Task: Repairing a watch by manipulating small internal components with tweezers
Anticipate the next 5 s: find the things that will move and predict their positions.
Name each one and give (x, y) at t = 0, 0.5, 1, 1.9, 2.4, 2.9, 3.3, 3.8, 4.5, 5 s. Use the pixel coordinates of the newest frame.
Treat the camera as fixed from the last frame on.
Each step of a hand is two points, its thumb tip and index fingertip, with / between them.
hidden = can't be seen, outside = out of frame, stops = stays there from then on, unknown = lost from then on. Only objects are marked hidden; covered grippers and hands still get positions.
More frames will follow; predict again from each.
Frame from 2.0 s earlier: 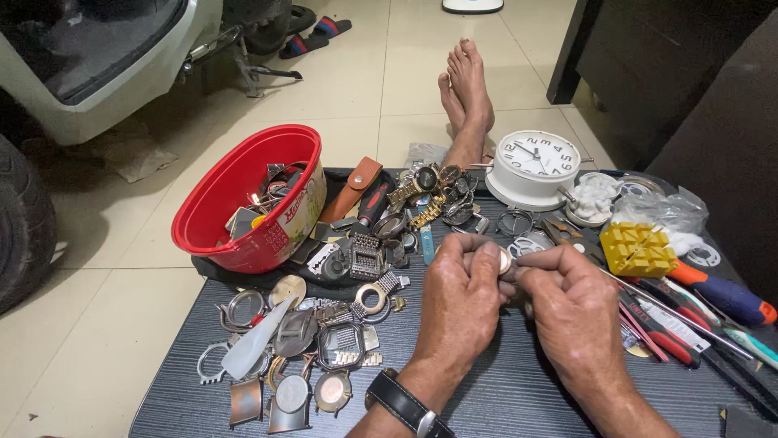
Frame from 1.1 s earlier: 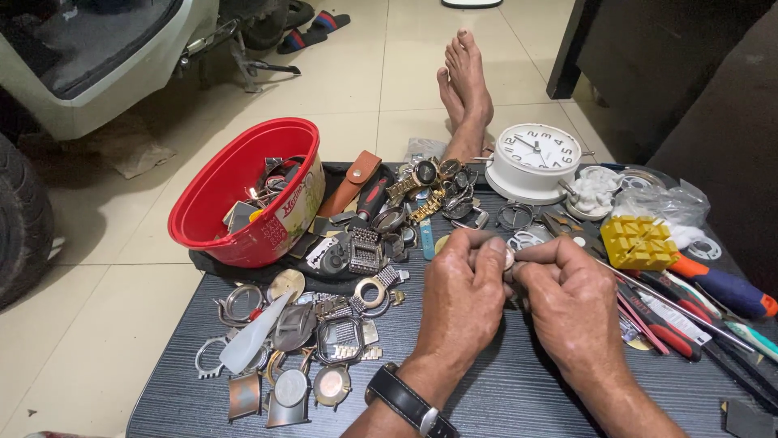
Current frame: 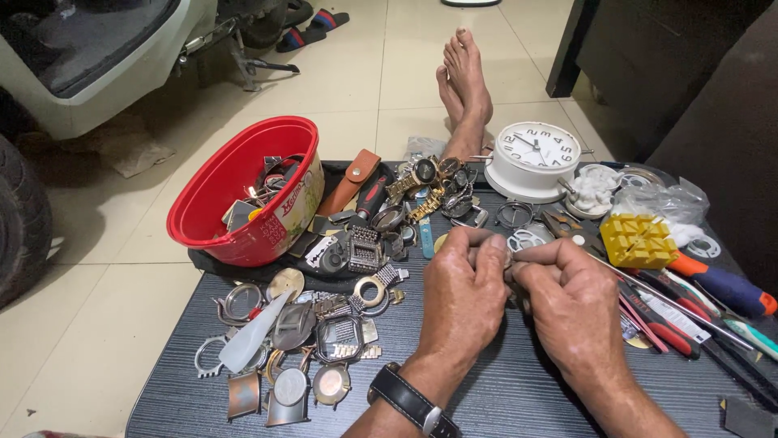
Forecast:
left hand: (498, 246)/(500, 248) (503, 248)/(505, 248) (496, 243)/(507, 241) (496, 249)/(503, 243) (499, 255)/(513, 246) (503, 258)/(505, 238) (502, 258)/(510, 235) (502, 258)/(505, 241) (497, 256)/(486, 226) (498, 258)/(504, 243)

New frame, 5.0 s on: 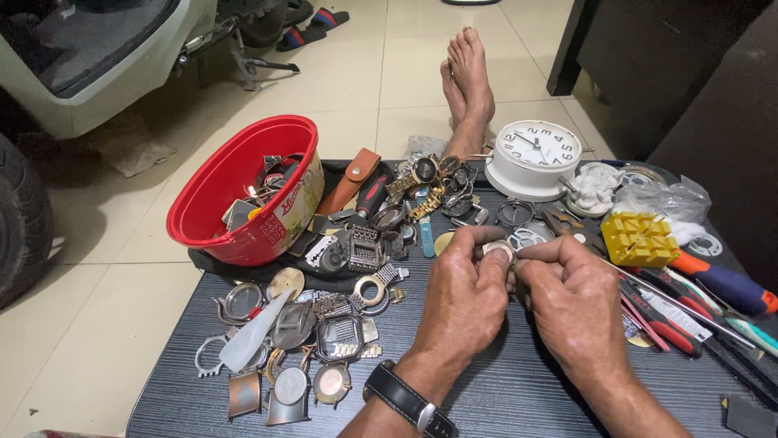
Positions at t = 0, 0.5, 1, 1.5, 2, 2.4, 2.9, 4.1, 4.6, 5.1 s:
left hand: (498, 257)/(504, 242) (499, 258)/(489, 225) (507, 259)/(502, 235) (502, 258)/(500, 236) (506, 262)/(509, 247) (497, 247)/(492, 234) (498, 252)/(496, 238) (504, 256)/(500, 240) (503, 258)/(509, 242) (502, 258)/(496, 235)

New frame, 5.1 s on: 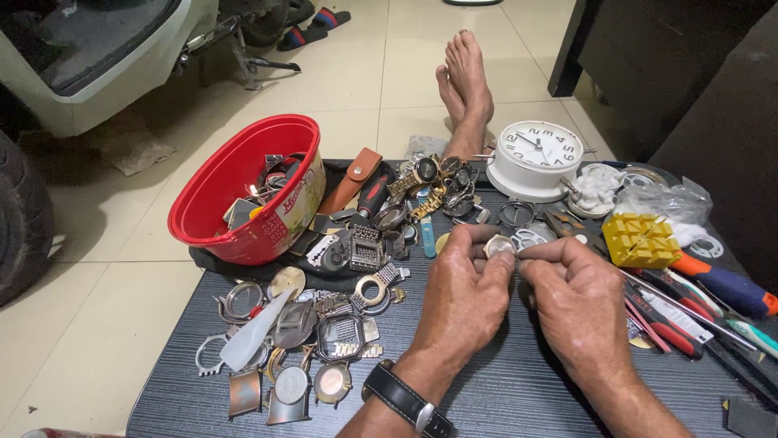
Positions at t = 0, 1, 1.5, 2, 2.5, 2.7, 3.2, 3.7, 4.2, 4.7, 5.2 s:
left hand: (503, 260)/(497, 236) (501, 259)/(512, 244) (506, 263)/(510, 249) (496, 255)/(504, 241) (496, 254)/(504, 237) (497, 253)/(507, 236) (496, 257)/(513, 237) (492, 255)/(498, 243) (500, 256)/(495, 231) (500, 260)/(507, 242) (502, 258)/(504, 238)

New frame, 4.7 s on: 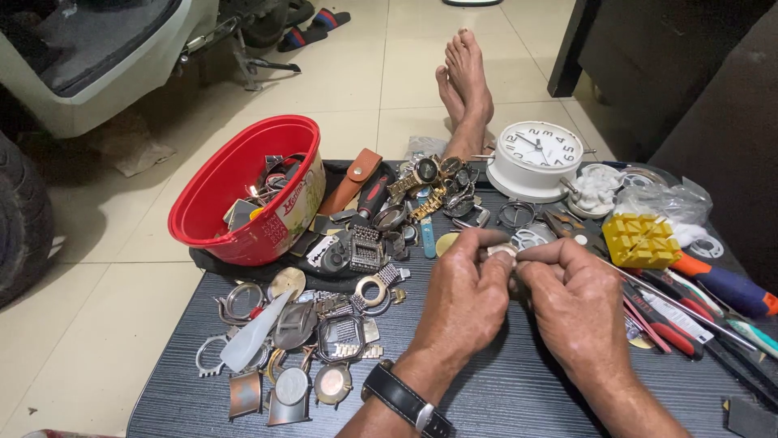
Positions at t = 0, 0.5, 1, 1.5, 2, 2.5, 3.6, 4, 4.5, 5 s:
left hand: (499, 261)/(505, 242) (501, 258)/(503, 238) (502, 255)/(498, 235) (501, 257)/(505, 240) (502, 257)/(503, 242) (500, 248)/(501, 239) (499, 246)/(499, 242) (497, 249)/(499, 243) (503, 252)/(499, 244) (497, 245)/(492, 240)

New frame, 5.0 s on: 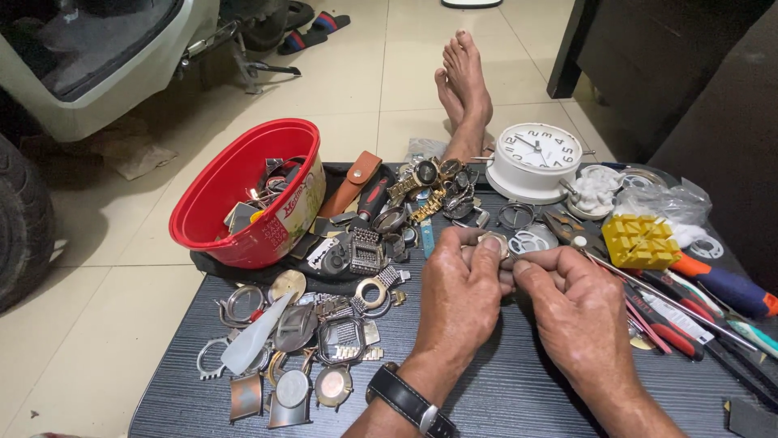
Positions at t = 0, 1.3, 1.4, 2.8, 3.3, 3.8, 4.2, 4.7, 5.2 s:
left hand: (496, 246)/(492, 240) (494, 245)/(493, 237) (495, 244)/(492, 238) (497, 248)/(496, 245) (494, 246)/(494, 243) (493, 246)/(492, 238) (500, 248)/(502, 245) (497, 248)/(497, 241) (493, 248)/(508, 242)

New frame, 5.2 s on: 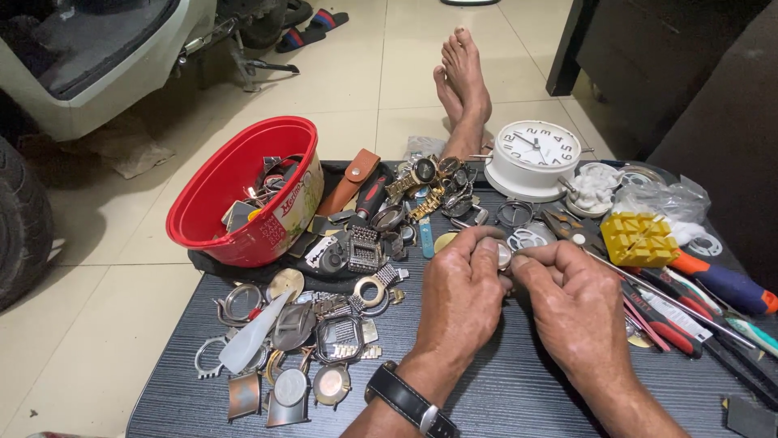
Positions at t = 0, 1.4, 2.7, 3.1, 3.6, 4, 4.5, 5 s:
left hand: (492, 247)/(507, 241) (497, 248)/(496, 236) (490, 243)/(481, 230) (490, 246)/(495, 233) stops

